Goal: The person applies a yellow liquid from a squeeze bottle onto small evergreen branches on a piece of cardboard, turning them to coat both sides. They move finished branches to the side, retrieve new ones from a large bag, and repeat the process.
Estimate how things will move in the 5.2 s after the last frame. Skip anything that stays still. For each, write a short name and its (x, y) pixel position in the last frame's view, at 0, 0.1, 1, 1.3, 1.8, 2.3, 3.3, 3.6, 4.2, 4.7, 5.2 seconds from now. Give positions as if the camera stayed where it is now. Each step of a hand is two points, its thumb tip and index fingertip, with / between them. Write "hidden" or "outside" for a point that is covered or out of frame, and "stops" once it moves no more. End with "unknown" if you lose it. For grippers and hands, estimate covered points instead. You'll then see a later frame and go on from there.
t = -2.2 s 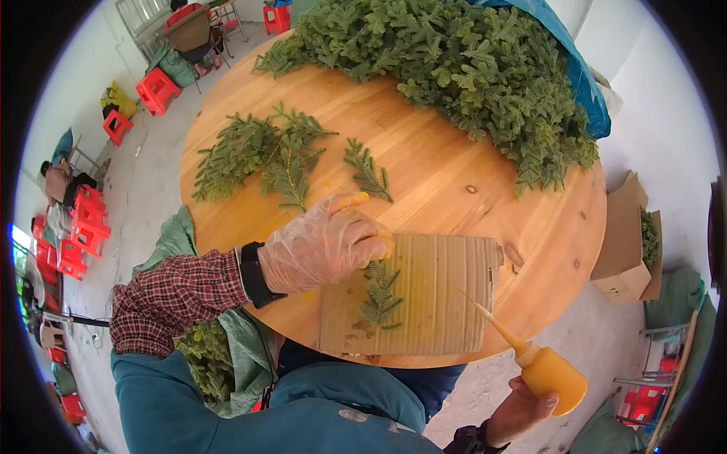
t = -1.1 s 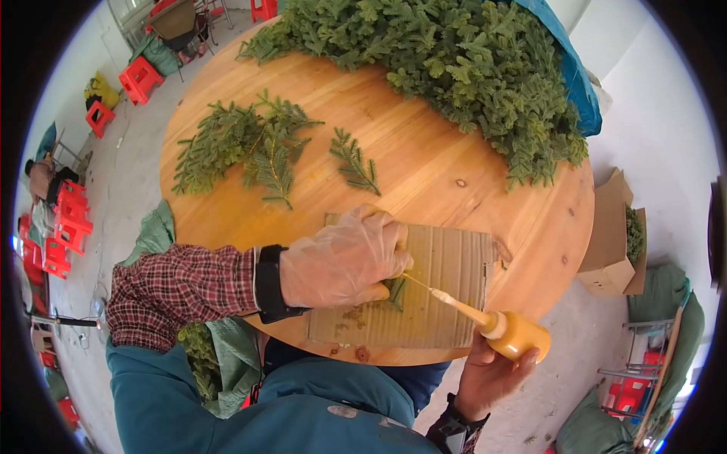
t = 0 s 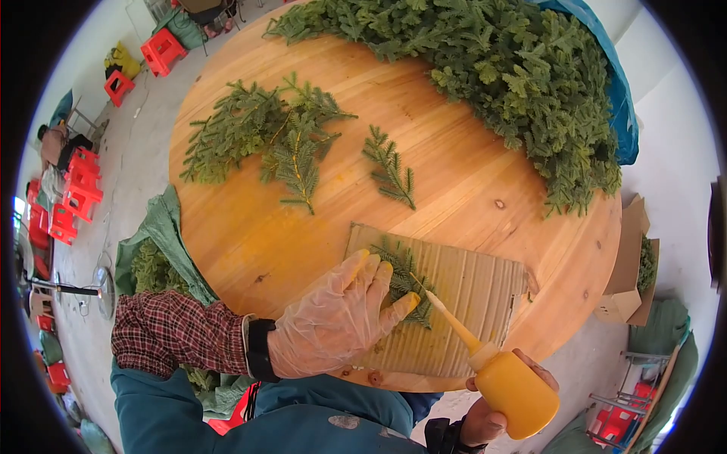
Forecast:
yellow squeeze bottle: (513, 392) (508, 387) (493, 382) (493, 395) (500, 416) (506, 430) (540, 410) (548, 408) (559, 403) (555, 400) (539, 371)
small evergreen sprig: (407, 284) (405, 281) (403, 280) (404, 280) (407, 282) (409, 286) (406, 185) hidden hidden hidden hidden
small evergreen sprig: hidden hidden hidden hidden hidden hidden hidden hidden hidden (499, 40) (422, 301)
left hand: (374, 344)/(401, 293) (372, 344)/(401, 293) (376, 326)/(403, 295) (375, 322)/(387, 292) (377, 323)/(385, 294) (374, 322)/(384, 294) (387, 177)/(398, 162) (286, 111)/(299, 67) (457, 41)/(450, 25) (476, 29)/(468, 19) (369, 356)/(396, 346)
right hand: (508, 424)/(534, 359) (497, 419)/(528, 354) (467, 413)/(512, 345) (461, 421)/(518, 359) (459, 436)/(527, 394) (472, 452)/(535, 408) (525, 435)/(549, 396) (536, 429)/(555, 395) (558, 427)/(564, 390) (549, 418)/(558, 385) (551, 392)/(554, 359)

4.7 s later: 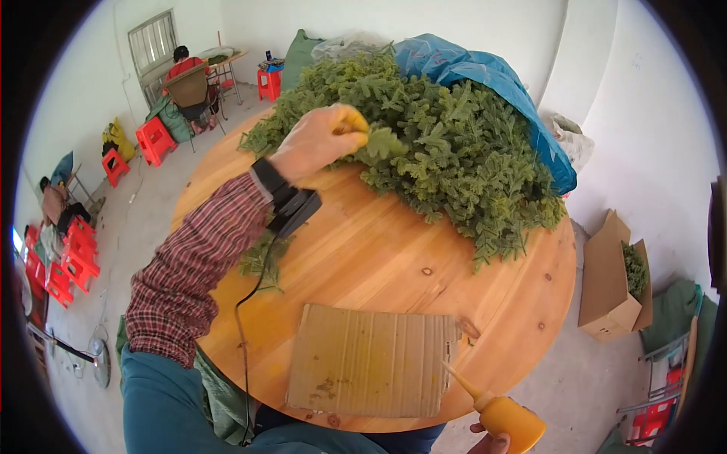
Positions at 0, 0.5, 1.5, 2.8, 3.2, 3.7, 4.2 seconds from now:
yellow squeeze bottle: (510, 422) (481, 399) (404, 438) outside (381, 452) outside outside
small evergreen sprig: (384, 143) (347, 351) stops
left hand: (363, 142)/(360, 133) (318, 394)/(335, 384) (321, 379)/(340, 356) (327, 375)/(338, 358) (326, 378)/(340, 356) (327, 373)/(334, 361) (328, 372)/(335, 360)
right hand: (501, 438)/(516, 410) (497, 415)/(496, 386) outside/(440, 415) outside/(416, 446) outside/(413, 445) outside outside

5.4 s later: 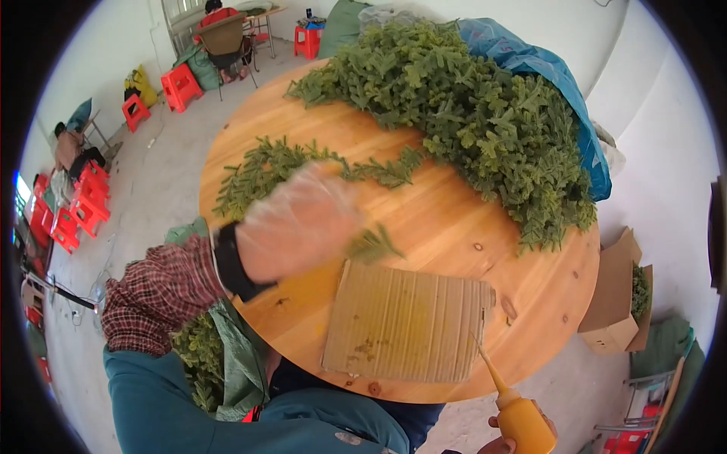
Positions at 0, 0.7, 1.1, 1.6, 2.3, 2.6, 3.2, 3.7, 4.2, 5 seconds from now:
yellow squeeze bottle: (525, 426) (529, 417) (532, 426) (529, 422) (516, 410) (516, 376) (478, 342) (495, 334) (470, 293) (469, 278)
small evergreen sprig: (373, 244) (295, 268) stops
small evergreen sprig: (398, 168) (408, 174) (414, 298) (412, 312) (412, 306) (416, 303) (420, 305) (427, 305) (425, 298) (424, 297)
left hand: (339, 224)/(337, 220) (382, 166)/(381, 158) (390, 272)/(403, 258) (379, 295)/(404, 280) (371, 332)/(399, 320) (376, 332)/(400, 311) (385, 331)/(406, 303) (394, 335)/(417, 311) (395, 328)/(417, 306) (391, 333)/(413, 311)
right hand: (506, 447)/(519, 405) (502, 430)/(523, 414) (518, 438)/(533, 410) (518, 438)/(527, 404) (503, 425)/(534, 388) (510, 401)/(527, 363) (501, 355)/(483, 325) (522, 350)/(503, 320) (494, 301)/(477, 280) (493, 283)/(472, 267)

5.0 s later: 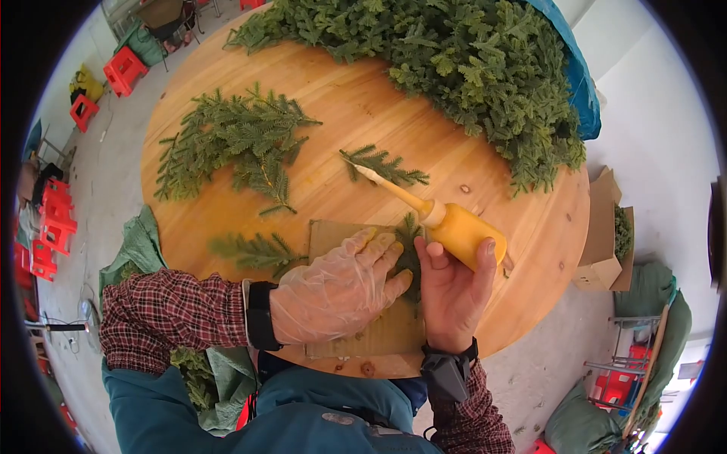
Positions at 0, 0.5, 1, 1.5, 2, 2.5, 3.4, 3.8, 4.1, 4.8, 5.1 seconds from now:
yellow squeeze bottle: (465, 235) (477, 248) (495, 359) (458, 352) (463, 371) (476, 392) (487, 419) (534, 402) (538, 392) (533, 381) (540, 386)
small evergreen sprig: (409, 257) (413, 261) (412, 261) (411, 259) (411, 260) (414, 261) (415, 265) (404, 278) (365, 239) hidden hidden
slender evergreen sprig: (384, 167) (384, 167) (384, 167) (384, 167) (384, 167) (384, 167) (384, 167) (384, 167) (384, 167) (392, 171) (410, 216)
left hand: (376, 305)/(399, 276) (376, 306)/(404, 272) (375, 306)/(402, 271) (374, 304)/(402, 270) (374, 305)/(401, 269) (373, 304)/(402, 270) (373, 302)/(399, 271) (388, 282)/(414, 260) (344, 240)/(346, 219) (373, 158)/(370, 146) (403, 231)/(375, 206)
right hand: (496, 242)/(467, 219) (507, 263)/(484, 233) (466, 383)/(518, 336) (399, 366)/(484, 343) (406, 382)/(489, 362) (425, 416)/(502, 376) (451, 447)/(517, 389) (524, 427)/(550, 378) (530, 418)/(539, 364) (522, 402)/(532, 370) (524, 401)/(542, 369)

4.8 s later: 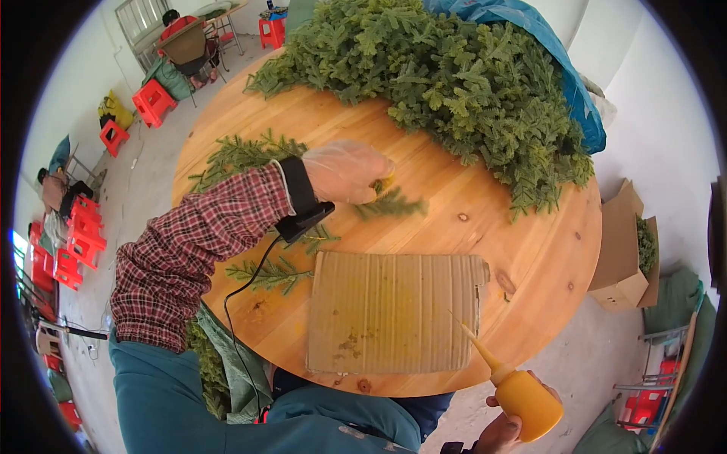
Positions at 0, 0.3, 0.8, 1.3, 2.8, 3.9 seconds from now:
yellow squeeze bottle: (527, 403) (533, 407) (505, 409) (472, 401) (423, 376) (429, 409)
slender evergreen sprig: (390, 204) (399, 244) (378, 308) (375, 304) (386, 307) (387, 306)
left hand: (369, 193)/(367, 182) (386, 256)/(363, 235) (360, 310)/(371, 278) (345, 299)/(360, 267) (369, 290)/(366, 255) (370, 291)/(368, 260)
right hand: (511, 424)/(530, 392) (511, 422)/(538, 391) (490, 433)/(526, 380) (435, 430)/(500, 365) (373, 389)/(453, 360) (386, 425)/(464, 390)

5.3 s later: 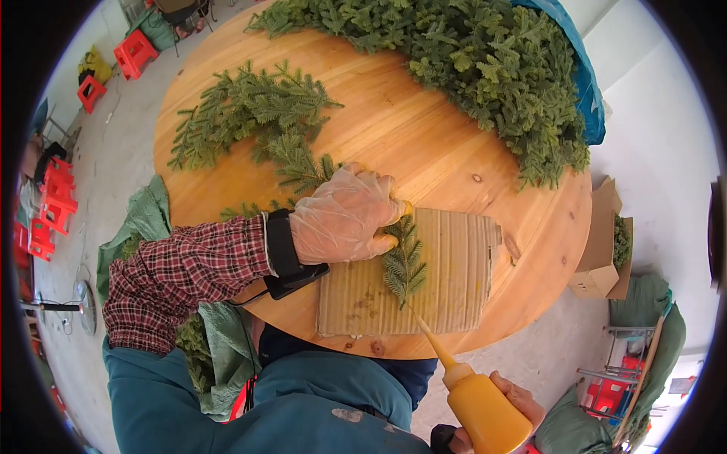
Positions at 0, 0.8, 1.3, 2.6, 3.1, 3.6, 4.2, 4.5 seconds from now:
yellow squeeze bottle: (487, 413) (549, 289) (534, 282) stops
slender evergreen sprig: (403, 259) (388, 256) (309, 190) hidden hidden hidden hidden hidden
bunch of evergreen sprigs: (210, 119) (210, 119) (210, 119) (101, 224) (139, 283) hidden hidden hidden
bunch of evergreen sprigs: (285, 109) (285, 109) (285, 109) (285, 109) (285, 109) (285, 109) (275, 135) (266, 129)
left hand: (387, 241)/(394, 209) (364, 238)/(379, 220) (283, 182)/(314, 100) (97, 240)/(84, 219) (130, 321)/(110, 301) (154, 172)/(142, 136) (262, 179)/(267, 117) (235, 145)/(239, 115)
right hand: (449, 433)/(517, 394) (569, 310)/(549, 275) (550, 300)/(535, 272) (553, 299)/(531, 265) (548, 297)/(531, 263) (550, 301)/(534, 271) (549, 301)/(537, 268) (548, 301)/(539, 267)

